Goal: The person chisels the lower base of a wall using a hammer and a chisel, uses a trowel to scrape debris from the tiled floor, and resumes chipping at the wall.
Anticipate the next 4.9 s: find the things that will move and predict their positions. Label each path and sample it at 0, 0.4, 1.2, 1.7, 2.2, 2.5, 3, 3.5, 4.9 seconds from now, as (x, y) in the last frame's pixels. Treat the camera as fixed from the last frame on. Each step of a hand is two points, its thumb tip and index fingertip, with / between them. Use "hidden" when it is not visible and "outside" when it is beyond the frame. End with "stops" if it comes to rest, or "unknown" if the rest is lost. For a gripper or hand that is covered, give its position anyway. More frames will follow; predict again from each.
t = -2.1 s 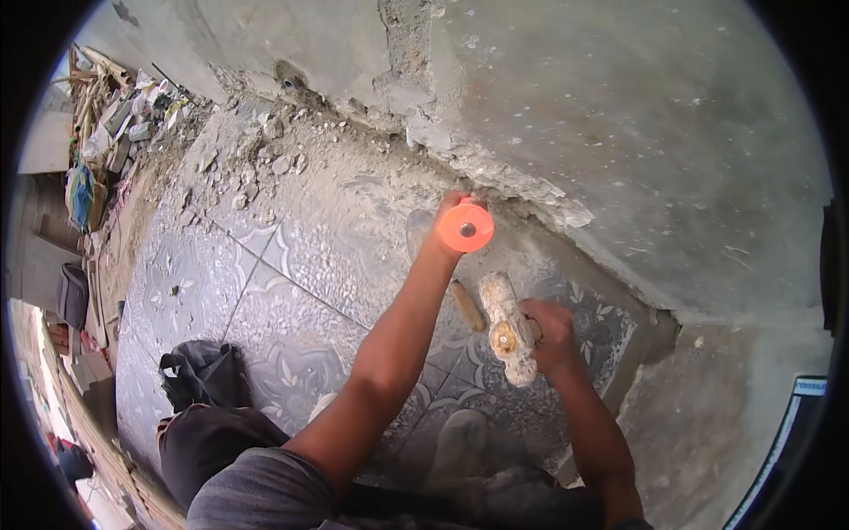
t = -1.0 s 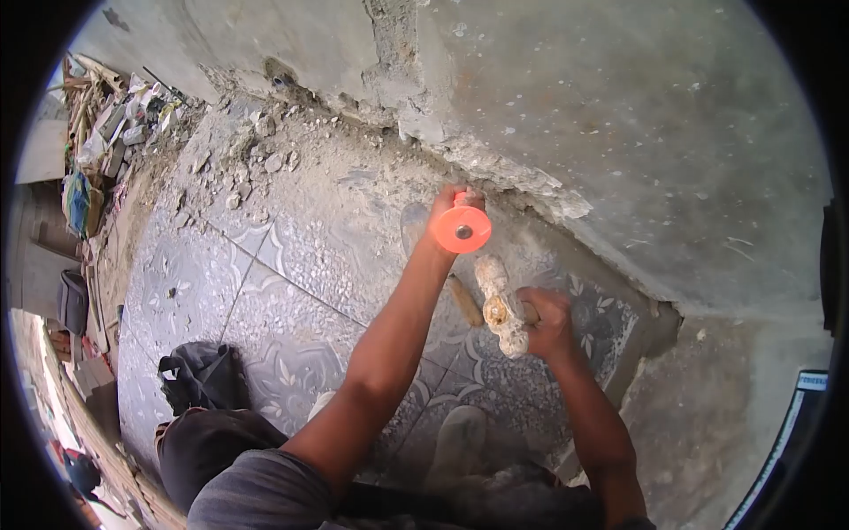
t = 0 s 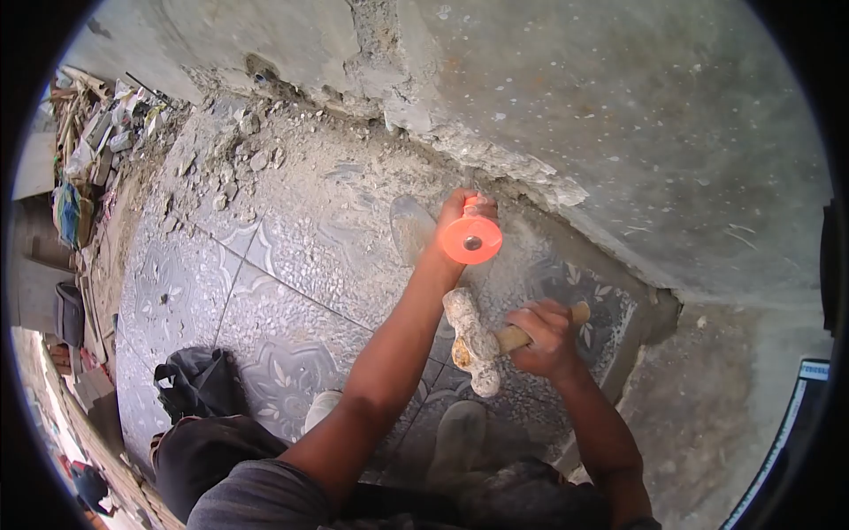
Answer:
chisel with orange hand guard: (471, 232) (468, 224) (485, 246) (495, 236) (526, 252) (534, 253) (556, 230) (562, 227) (546, 243)
ball-peen hammer with wooden handle: (504, 339) (496, 311) (517, 336) (524, 322) (549, 339) (568, 350) (593, 311) (606, 310) (643, 365)
left hand: (476, 191)/(471, 199) (474, 188)/(470, 196) (493, 208)/(488, 215) (504, 203)/(500, 212) (532, 216)/(528, 226) (536, 217)/(532, 224) (545, 199)/(542, 211) (543, 200)/(543, 209) (537, 209)/(535, 220)
right hand: (516, 334)/(514, 320) (509, 307)/(509, 298) (528, 341)/(530, 330) (533, 318)/(535, 309) (549, 349)/(555, 335) (557, 333)/(562, 322) (575, 318)/(575, 315) (586, 307)/(585, 305) (598, 324)/(601, 316)

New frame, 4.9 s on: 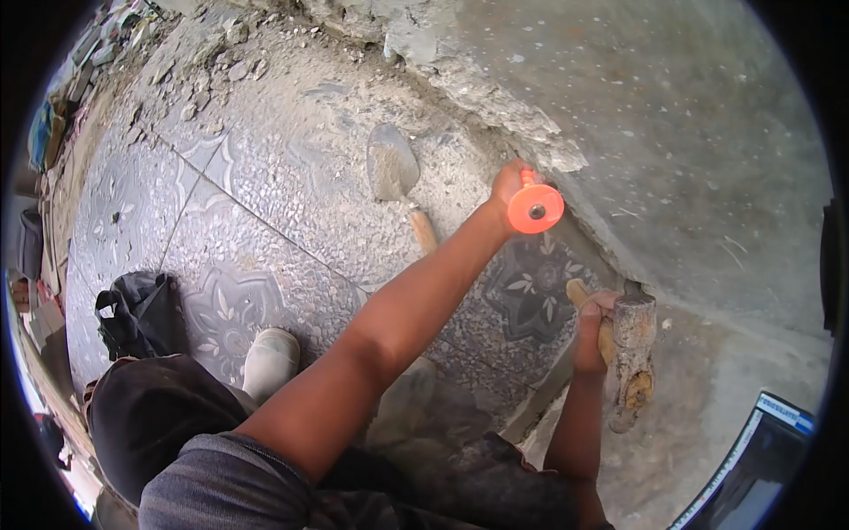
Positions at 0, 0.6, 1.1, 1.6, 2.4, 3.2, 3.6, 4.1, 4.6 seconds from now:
chisel with orange hand guard: (533, 203) (542, 194) (540, 196) (530, 190) (431, 240) (197, 316) (226, 288) (229, 278) (221, 284)
ball-peen hammer with wooden handle: (617, 351) (596, 295) (567, 261) (614, 305) (456, 229) (212, 308) (241, 278) (245, 267) (235, 274)
trowel with wooden handle: (401, 189) (401, 189) (401, 189) (401, 189) (401, 189) (433, 248) (544, 272) (306, 91) (418, 235)
left hand: (531, 166)/(526, 176) (533, 161)/(529, 170) (535, 161)/(533, 170) (520, 156)/(516, 168) (454, 179)/(452, 185) (210, 270)/(210, 265) (240, 239)/(240, 235) (241, 230)/(243, 231) (232, 234)/(235, 237)
right hand: (576, 298)/(580, 291) (566, 290)/(565, 283) (563, 267)/(560, 262) (582, 284)/(582, 283) (518, 247)/(515, 233) (443, 272)/(446, 263) (539, 278)/(537, 282) (301, 120)/(319, 122) (396, 230)/(414, 226)

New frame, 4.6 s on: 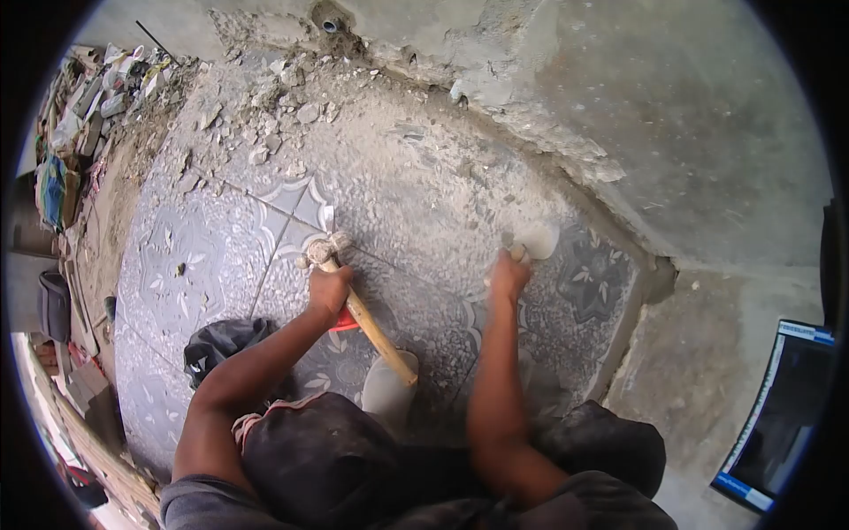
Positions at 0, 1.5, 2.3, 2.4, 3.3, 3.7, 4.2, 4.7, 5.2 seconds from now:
chisel with orange hand guard: (342, 318) (247, 294) (256, 295) (258, 296) (264, 293) stops
ball-peen hammer with wooden handle: (357, 306) (259, 279) (266, 281) (268, 281) (277, 281) stops
trowel with wooden handle: (527, 248) (397, 194) (412, 129) (363, 121) (455, 151) (447, 139) (463, 137) (452, 127) (456, 106)
left hand: (348, 270)/(349, 272) (234, 252)/(234, 258) (246, 254)/(245, 258) (247, 254)/(248, 258) (253, 250)/(252, 253) stops
right hand: (501, 246)/(510, 241) (353, 216)/(362, 218) (386, 138)/(391, 142) (360, 136)/(364, 137) (417, 150)/(426, 149) (425, 163)/(432, 152) (447, 169)/(446, 159) (448, 157)/(448, 143) (475, 147)/(461, 125)

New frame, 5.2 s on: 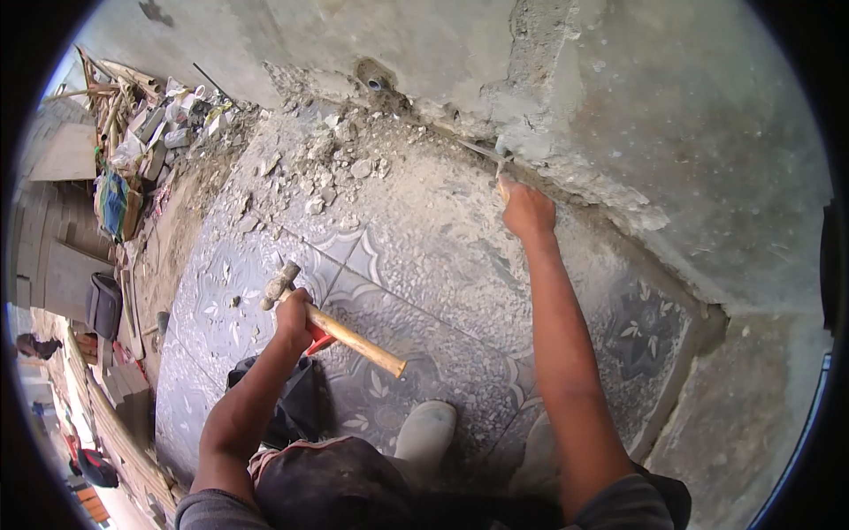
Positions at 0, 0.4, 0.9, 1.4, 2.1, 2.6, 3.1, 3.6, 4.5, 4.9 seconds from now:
chisel with orange hand guard: (316, 338) (316, 339) (317, 339) (331, 338) (335, 337) (334, 335) (337, 334) (338, 333) (330, 333) (316, 341)
ball-peen hammer with wooden handle: (329, 326) (329, 327) (329, 327) (342, 326) (345, 323) (345, 322) (346, 320) (350, 321) (343, 322) (327, 327)
trowel with wooden handle: (497, 162) (499, 166) (476, 181) (435, 169) (424, 159) (427, 166) (407, 160) (421, 164) (406, 183) (365, 212)
left hand: (308, 296)/(307, 299) (309, 297)/(307, 301) (309, 298)/(308, 301) (324, 296)/(323, 300) (329, 296)/(328, 299) (327, 295)/(326, 298) (329, 292)/(329, 296) (330, 292)/(330, 295) (323, 292)/(321, 296) (305, 298)/(305, 303)
right hand: (517, 203)/(504, 181) (518, 208)/(508, 185) (473, 218)/(473, 199) (420, 177)/(423, 180) (396, 162)/(396, 168) (395, 170)/(399, 174) (382, 174)/(386, 178) (389, 179)/(396, 179) (384, 226)/(397, 213) (375, 259)/(381, 244)

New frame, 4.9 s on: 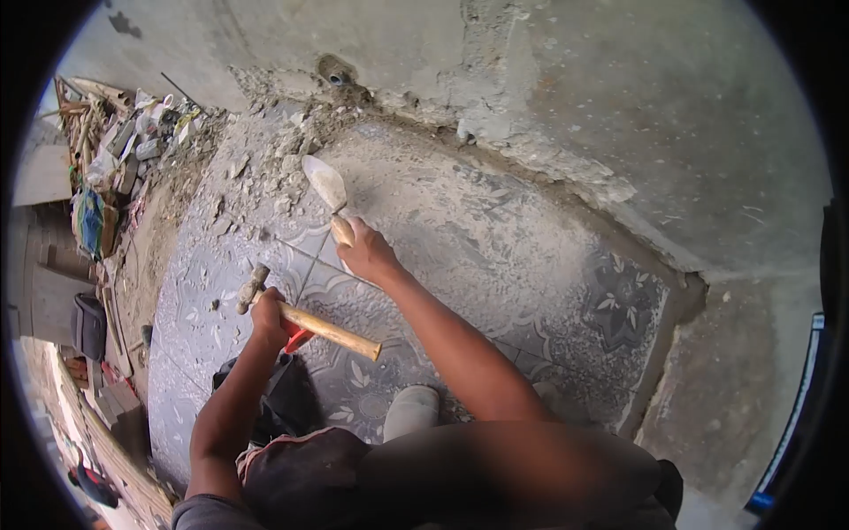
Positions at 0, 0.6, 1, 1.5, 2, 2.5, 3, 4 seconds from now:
chisel with orange hand guard: (295, 335) (392, 336) (516, 321) (616, 271) (639, 281) (646, 282) (660, 277) (671, 273)
ball-peen hammer with wooden handle: (304, 321) (411, 324) (606, 320) (683, 330) (665, 363) (650, 403) (667, 339) (728, 417)
trowel with wooden handle: (333, 204) (436, 223) stops
left hand: (280, 293)/(281, 298) (394, 283)/(393, 289) (552, 311)/(533, 310) (637, 261)/(625, 265) (656, 257)/(648, 265) (662, 258)/(659, 263) (671, 249)/(668, 256) (675, 240)/(675, 254)
right hand: (344, 248)/(350, 233) (445, 326)/(450, 293) (598, 333)/(599, 324) (674, 325)/(675, 328) (655, 371)/(668, 356) (647, 394)/(657, 382) (662, 361)/(669, 358) (698, 370)/(707, 366)

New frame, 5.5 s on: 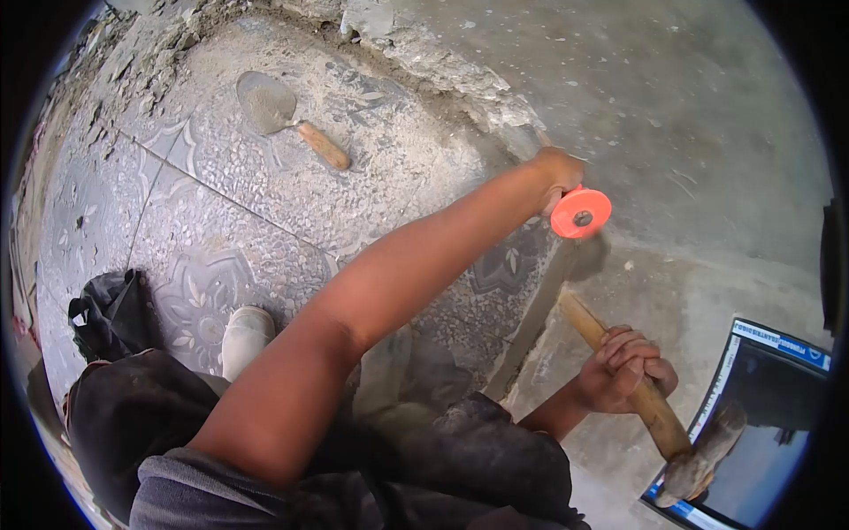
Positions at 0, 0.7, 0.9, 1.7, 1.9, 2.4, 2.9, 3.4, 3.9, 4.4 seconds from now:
chisel with orange hand guard: (576, 205) (574, 202) (578, 198) (577, 191) (572, 199) (577, 194) (517, 214) (534, 197) (555, 188) (557, 188)
ball-peen hammer with wooden handle: (653, 408) (656, 350) (587, 299) (577, 275) (674, 368) (659, 390) (641, 379) (623, 343) (591, 294) (650, 341)
left hand: (579, 169)/(572, 179) (568, 174)/(572, 177) (577, 165)/(574, 173) (575, 161)/(571, 170) (572, 166)/(569, 173) (574, 158)/(570, 165) (530, 179)/(525, 192) (548, 161)/(544, 176) (554, 152)/(551, 165) (556, 152)/(552, 162)
right hand: (614, 337)/(629, 340) (610, 324)/(620, 322) (564, 298)/(574, 300) (569, 294)/(573, 291) (624, 321)/(631, 319) (639, 326)/(646, 328) (625, 333)/(631, 332) (578, 314)/(598, 299) (556, 282)/(561, 278) (611, 301)/(616, 298)

